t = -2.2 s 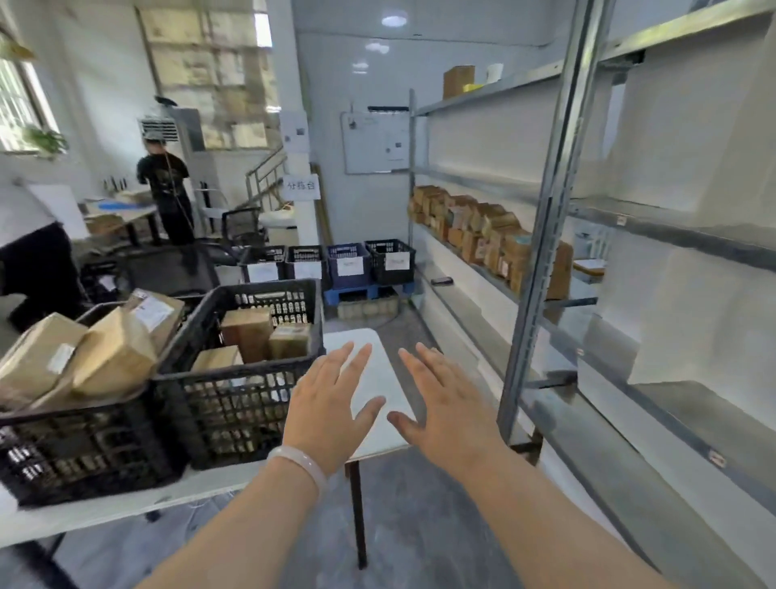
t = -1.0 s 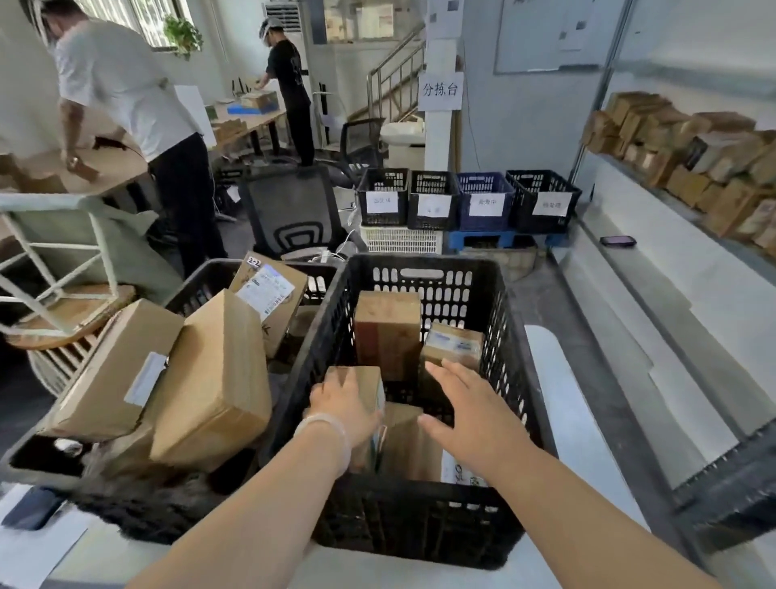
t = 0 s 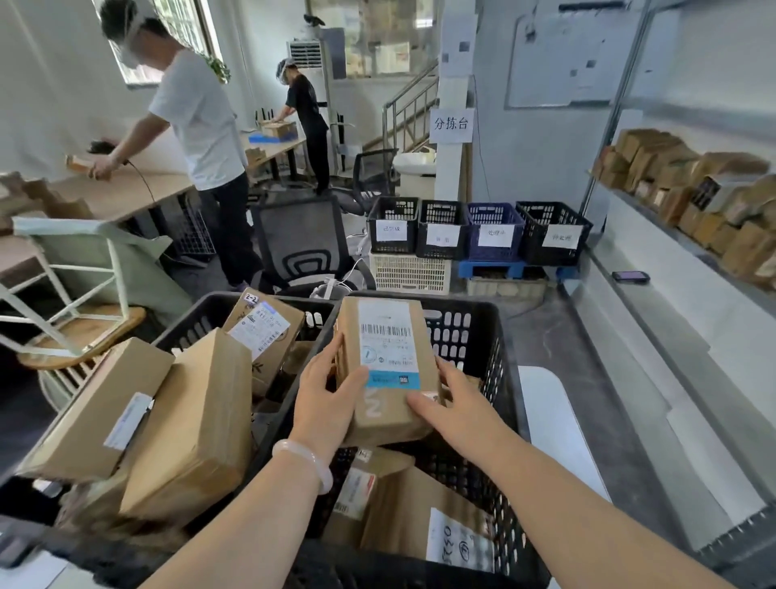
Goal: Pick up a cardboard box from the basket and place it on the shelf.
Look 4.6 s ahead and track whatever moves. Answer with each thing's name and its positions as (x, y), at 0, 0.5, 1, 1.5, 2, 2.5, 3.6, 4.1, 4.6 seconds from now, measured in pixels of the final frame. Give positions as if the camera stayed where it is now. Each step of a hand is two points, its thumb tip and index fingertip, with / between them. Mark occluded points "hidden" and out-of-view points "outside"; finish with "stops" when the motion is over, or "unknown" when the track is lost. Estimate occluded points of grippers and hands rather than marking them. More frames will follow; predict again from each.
cardboard box with teal and white label: (386, 368) (402, 353) (421, 400) (431, 353) (532, 351) (718, 451) hidden hidden hidden
left hand: (371, 363)/(350, 326) (387, 357)/(328, 304) (415, 393)/(410, 346) (425, 346)/(407, 318) (522, 376)/(493, 302) (682, 474)/(681, 375) unknown
right hand: (407, 394)/(424, 351) (433, 368)/(465, 319) (440, 350)/(456, 295) (454, 355)/(489, 293) (561, 354)/(601, 302) (747, 491)/outside unknown

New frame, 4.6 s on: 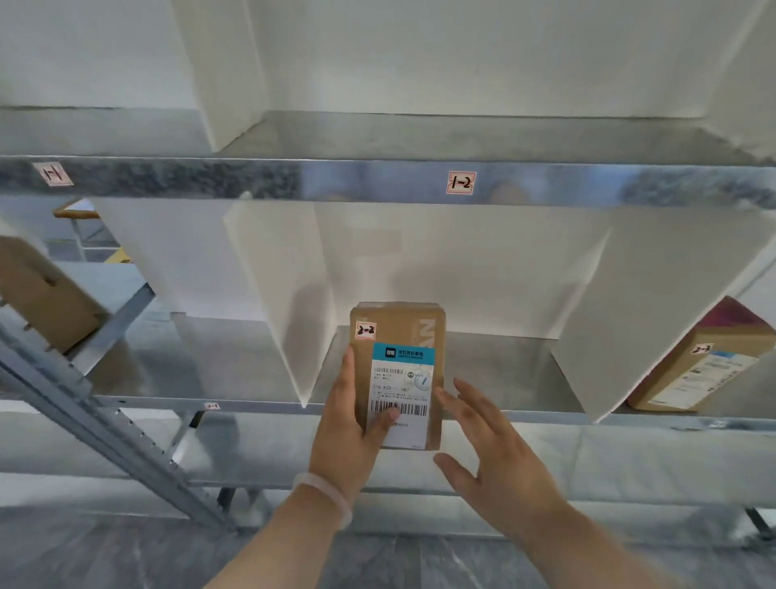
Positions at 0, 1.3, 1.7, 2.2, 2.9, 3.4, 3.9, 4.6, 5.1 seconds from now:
cardboard box with teal and white label: (396, 376) (382, 337) stops
left hand: (395, 404)/(348, 344) (376, 382)/(353, 343) (342, 444)/(300, 395) outside unknown
right hand: (433, 456)/(447, 386) (391, 421)/(397, 366) (373, 470)/(376, 401) outside unknown

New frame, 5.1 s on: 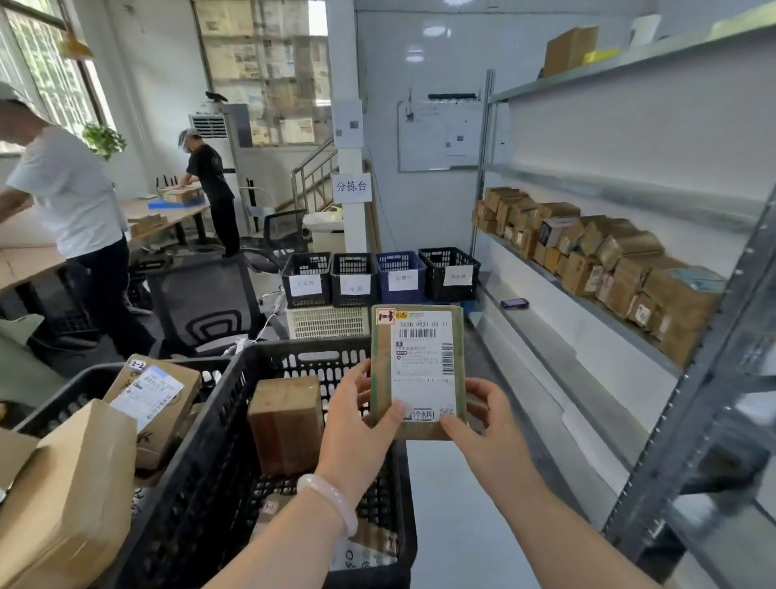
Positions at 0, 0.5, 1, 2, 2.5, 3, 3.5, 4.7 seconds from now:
small cardboard box with green tape: (417, 370) (651, 466) hidden hidden hidden hidden hidden hidden
left hand: (402, 404)/(373, 360) (616, 496)/(613, 418) unknown
right hand: (439, 413)/(457, 385) (661, 540)/(740, 494) unknown

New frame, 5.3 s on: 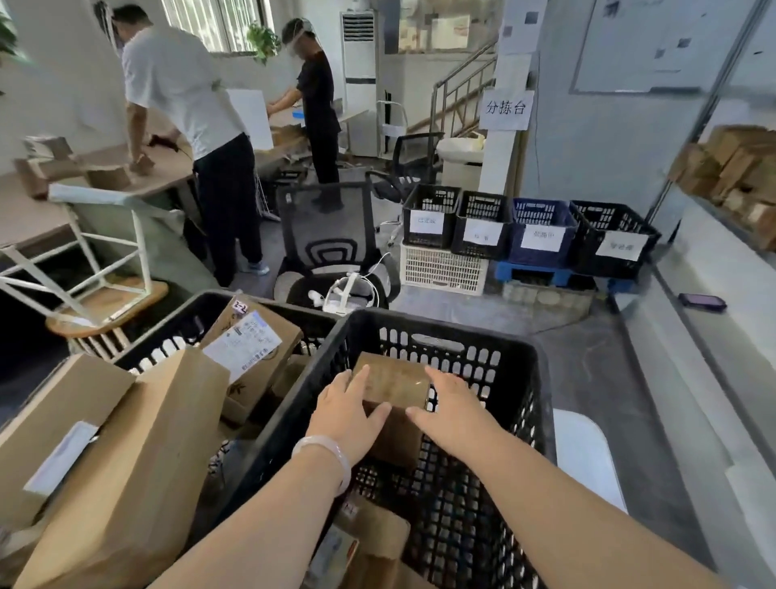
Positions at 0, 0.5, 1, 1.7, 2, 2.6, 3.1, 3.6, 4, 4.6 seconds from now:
cardboard box with red print: (390, 403) (390, 402) (390, 442) (348, 569) outside hidden hidden hidden hidden hidden
left hand: (386, 398)/(362, 360) (376, 393)/(364, 365) (375, 422)/(334, 386) outside/(283, 485) outside/(248, 560) unknown
right hand: (406, 406)/(427, 361) (405, 401)/(411, 389) (439, 442)/(446, 422) outside outside unknown

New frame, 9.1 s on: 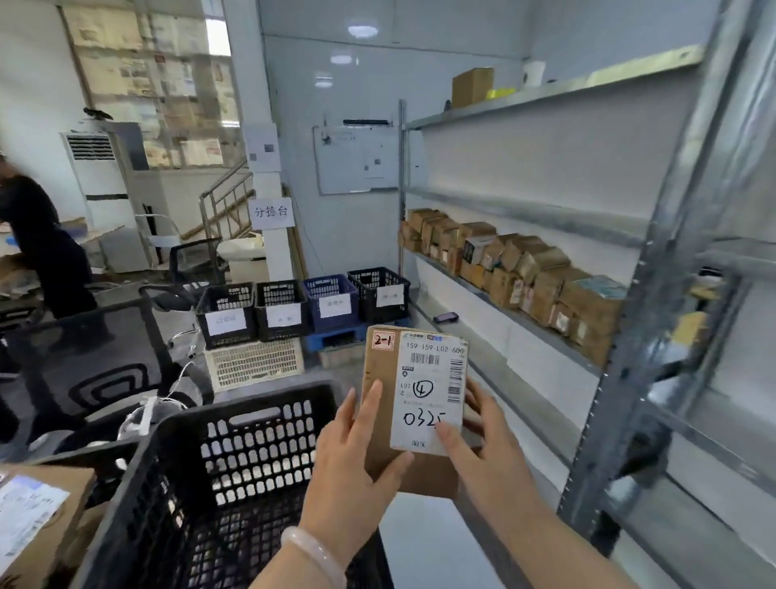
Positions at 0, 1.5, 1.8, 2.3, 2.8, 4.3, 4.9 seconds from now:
cardboard box marked 0325: (413, 410) outside outside (738, 387) (717, 390) hidden hidden
left hand: (412, 451)/(376, 387) outside outside/(768, 359) (715, 404)/(717, 354) (694, 408)/(683, 355) (520, 489)/(479, 452) outside/(193, 562)
right hand: (438, 420)/(462, 375) outside outside outside (751, 428)/(769, 400) (556, 493)/(534, 426) outside/(235, 547)

